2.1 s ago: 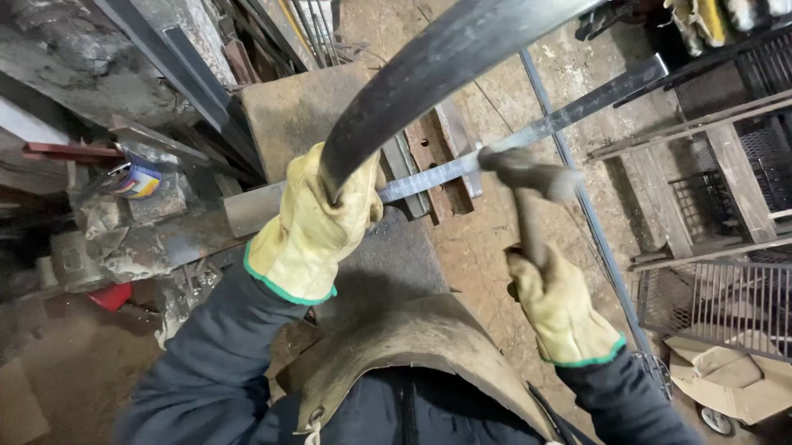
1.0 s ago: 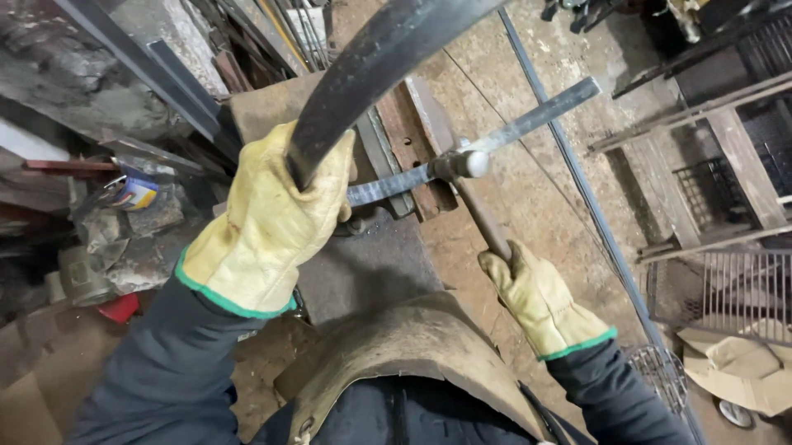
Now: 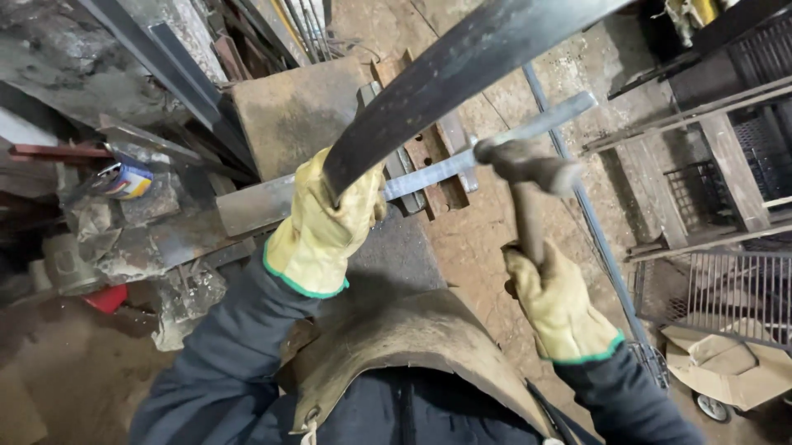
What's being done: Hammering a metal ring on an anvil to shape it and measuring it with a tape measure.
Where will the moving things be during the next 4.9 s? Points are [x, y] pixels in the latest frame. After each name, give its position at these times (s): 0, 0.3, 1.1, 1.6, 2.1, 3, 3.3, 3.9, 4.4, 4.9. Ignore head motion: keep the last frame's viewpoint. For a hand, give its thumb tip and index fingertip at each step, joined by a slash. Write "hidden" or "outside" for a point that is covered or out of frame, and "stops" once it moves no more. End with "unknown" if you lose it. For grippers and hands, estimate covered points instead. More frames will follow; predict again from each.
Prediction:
open flat steel ring: [406, 101] [403, 102] [406, 109] [384, 98] [382, 98] [388, 111] [391, 119] [389, 123] [396, 132] [392, 129]
ball-peen hammer with wooden handle: [526, 201] [531, 203] [512, 200] [507, 214] [520, 198] [480, 205] [530, 214] [523, 213] [512, 203] [491, 210]
left hand: [369, 159]/[376, 174] [375, 148]/[373, 168] [374, 158]/[368, 167] [373, 155]/[365, 167] [352, 171]/[344, 175] [350, 170]/[362, 181] [352, 165]/[359, 184] [364, 161]/[356, 177] [367, 168]/[354, 173] [354, 171]/[362, 150]
right hand: [516, 255]/[512, 259] [527, 256]/[517, 248] [510, 264]/[511, 264] [506, 266]/[506, 266] [515, 259]/[514, 261] [489, 255]/[496, 260] [512, 265]/[506, 260] [514, 262]/[512, 266] [513, 266]/[514, 268] [502, 264]/[505, 259]

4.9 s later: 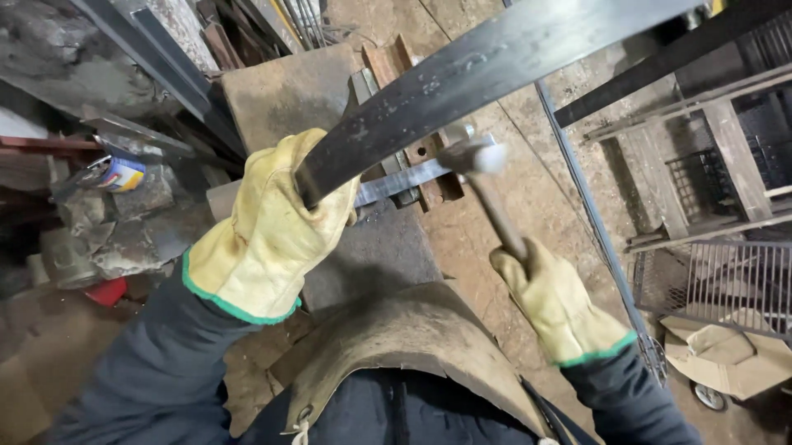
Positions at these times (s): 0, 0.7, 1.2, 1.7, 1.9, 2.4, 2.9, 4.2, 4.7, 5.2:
open flat steel ring: [384, 121] [365, 105] [349, 100] [325, 78] [322, 77] [327, 71] [284, 56] [493, 400] [542, 417] [579, 420]
ball-peen hammer with wooden handle: [490, 201] [499, 197] [490, 200] [500, 205] [513, 188] [486, 205] [492, 208] [403, 285] stops
left hand: [346, 166]/[353, 144] [350, 151]/[344, 164] [317, 136]/[334, 153] [335, 138]/[322, 166] [329, 141]/[320, 159] [343, 146]/[345, 140] [280, 131]/[283, 143] [369, 305]/[379, 301] [432, 345]/[435, 344] [478, 365]/[488, 359]
right hand: [502, 257]/[505, 251] [507, 260]/[511, 264] [498, 258]/[499, 259] [506, 259]/[508, 264] [515, 248]/[512, 253] [503, 256]/[503, 262] [506, 265]/[509, 265] [638, 259]/[582, 255] [634, 289]/[600, 280] [669, 281]/[626, 282]

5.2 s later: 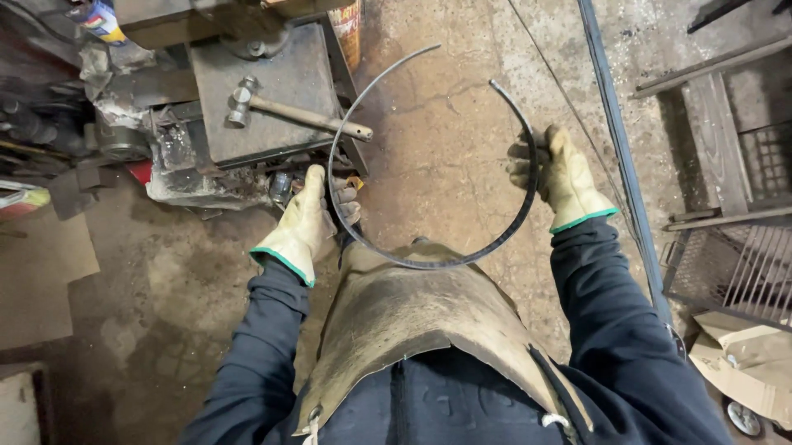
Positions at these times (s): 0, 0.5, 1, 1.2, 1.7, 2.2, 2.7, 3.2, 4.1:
open flat steel ring: [428, 265] [444, 265] [438, 252] [439, 251] [461, 273] [381, 33] outside outside outside
ball-peen hammer with wooden handle: [287, 112] [287, 112] [287, 112] [287, 112] [287, 112] [287, 112] [275, 111] [276, 107] [378, 34]
left hand: [313, 169]/[344, 183] [328, 155]/[359, 171] [331, 164]/[344, 166] [327, 163]/[341, 168] [298, 145]/[326, 150] [398, 197]/[393, 164] outside outside outside
right hand: [559, 123]/[525, 137] [630, 124]/[573, 128] [594, 107]/[550, 116] [585, 104]/[544, 114] [590, 128]/[561, 138] [361, 76]/[380, 18] [295, 130]/[292, 83] [272, 121]/[296, 91] [330, 66]/[342, 62]

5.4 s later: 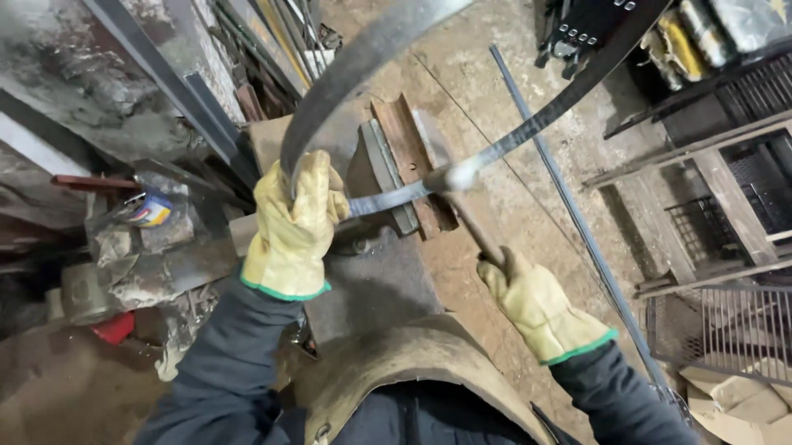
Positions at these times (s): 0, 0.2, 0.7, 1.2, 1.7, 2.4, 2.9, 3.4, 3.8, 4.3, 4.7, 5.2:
open flat steel ring: [390, 198] [392, 199] [399, 198] [394, 203] [397, 205] [391, 210] [395, 206] [360, 112] [372, 113] [370, 110] [360, 99] [372, 100]
ball-peen hammer with wooden handle: [468, 218] [488, 213] [470, 220] [488, 209] [495, 224] [474, 228] [470, 231] [515, 225] [498, 228] [490, 218] [503, 214] [471, 231]
left hand: [317, 157]/[325, 175] [315, 156]/[323, 180] [346, 170]/[356, 180] [328, 172]/[340, 197] [321, 166]/[330, 193] [326, 156]/[332, 189] [330, 169]/[335, 171] [355, 187]/[364, 211] [354, 186]/[362, 206] [359, 177]/[362, 209] [357, 163]/[355, 190] [361, 167]/[358, 190]
right hand: [493, 268]/[491, 265] [494, 266]/[491, 262] [480, 271]/[486, 272] [489, 264]/[491, 266] [505, 271]/[497, 265] [499, 276]/[498, 279] [483, 279]/[492, 275] [505, 281]/[503, 277] [506, 275]/[506, 272] [494, 282]/[497, 281] [505, 275]/[506, 272] [486, 280]/[491, 280]

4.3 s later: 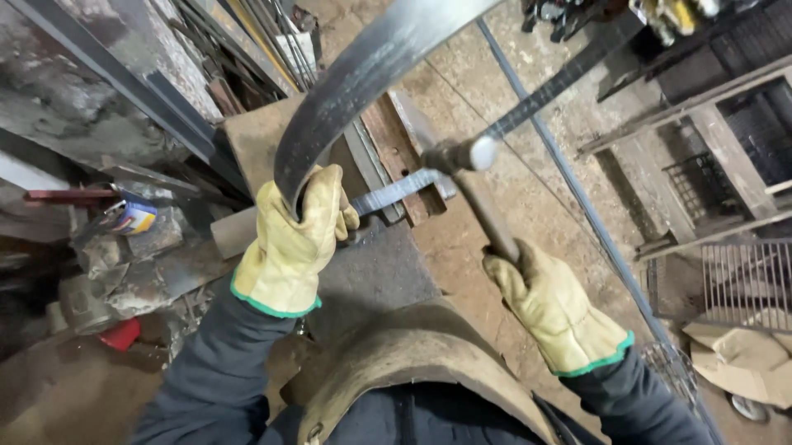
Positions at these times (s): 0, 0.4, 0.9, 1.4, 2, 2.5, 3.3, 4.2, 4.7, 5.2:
open flat steel ring: [337, 99] [324, 88] [338, 87] [337, 104] [365, 120] [353, 103] [374, 123] [380, 130] [361, 117] [356, 116]
ball-peen hammer with wooden handle: [479, 200] [491, 196] [461, 214] [482, 200] [475, 214] [493, 210] [466, 219] [477, 203] [473, 216] [492, 197]
left hand: [333, 172]/[340, 204] [328, 158]/[329, 186] [334, 161]/[334, 185] [351, 181]/[360, 198] [353, 178]/[364, 202] [344, 169]/[349, 200] [353, 210]/[360, 217] [347, 181]/[346, 183] [341, 173]/[338, 188] [342, 168]/[340, 178]

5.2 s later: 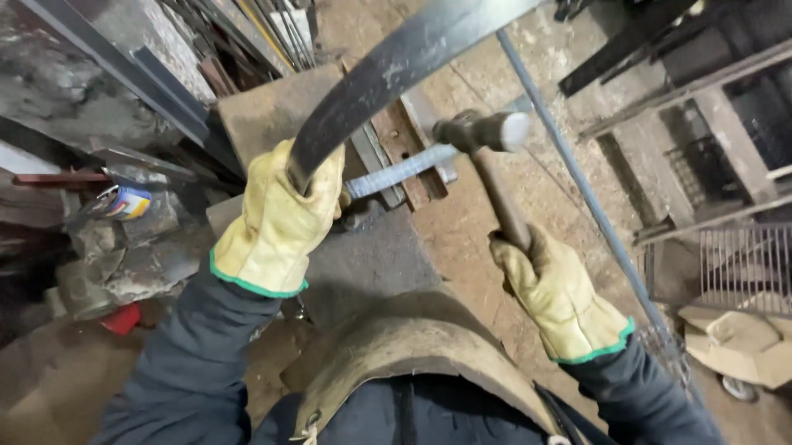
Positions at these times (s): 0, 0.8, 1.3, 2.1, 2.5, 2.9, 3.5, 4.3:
open flat steel ring: [356, 96] [384, 126] [356, 106] [339, 102] [334, 101] [335, 97] [343, 108] [313, 106]
ball-peen hammer with wooden handle: [495, 182] [499, 193] [475, 197] [493, 200] [469, 193] [463, 199] [474, 201] [504, 191]
left hand: [342, 151]/[340, 162] [341, 176]/[356, 189] [333, 165]/[344, 193] [323, 160]/[327, 183] [321, 158]/[320, 187] [302, 172]/[310, 182] [298, 164]/[314, 190] [304, 165]/[319, 193]
right hand: [496, 256]/[496, 247] [491, 248]/[495, 240] [493, 250]/[495, 250] [494, 251]/[493, 239] [488, 252]/[492, 253] [476, 251]/[483, 246] [486, 249]/[496, 247] [500, 245]/[503, 245]

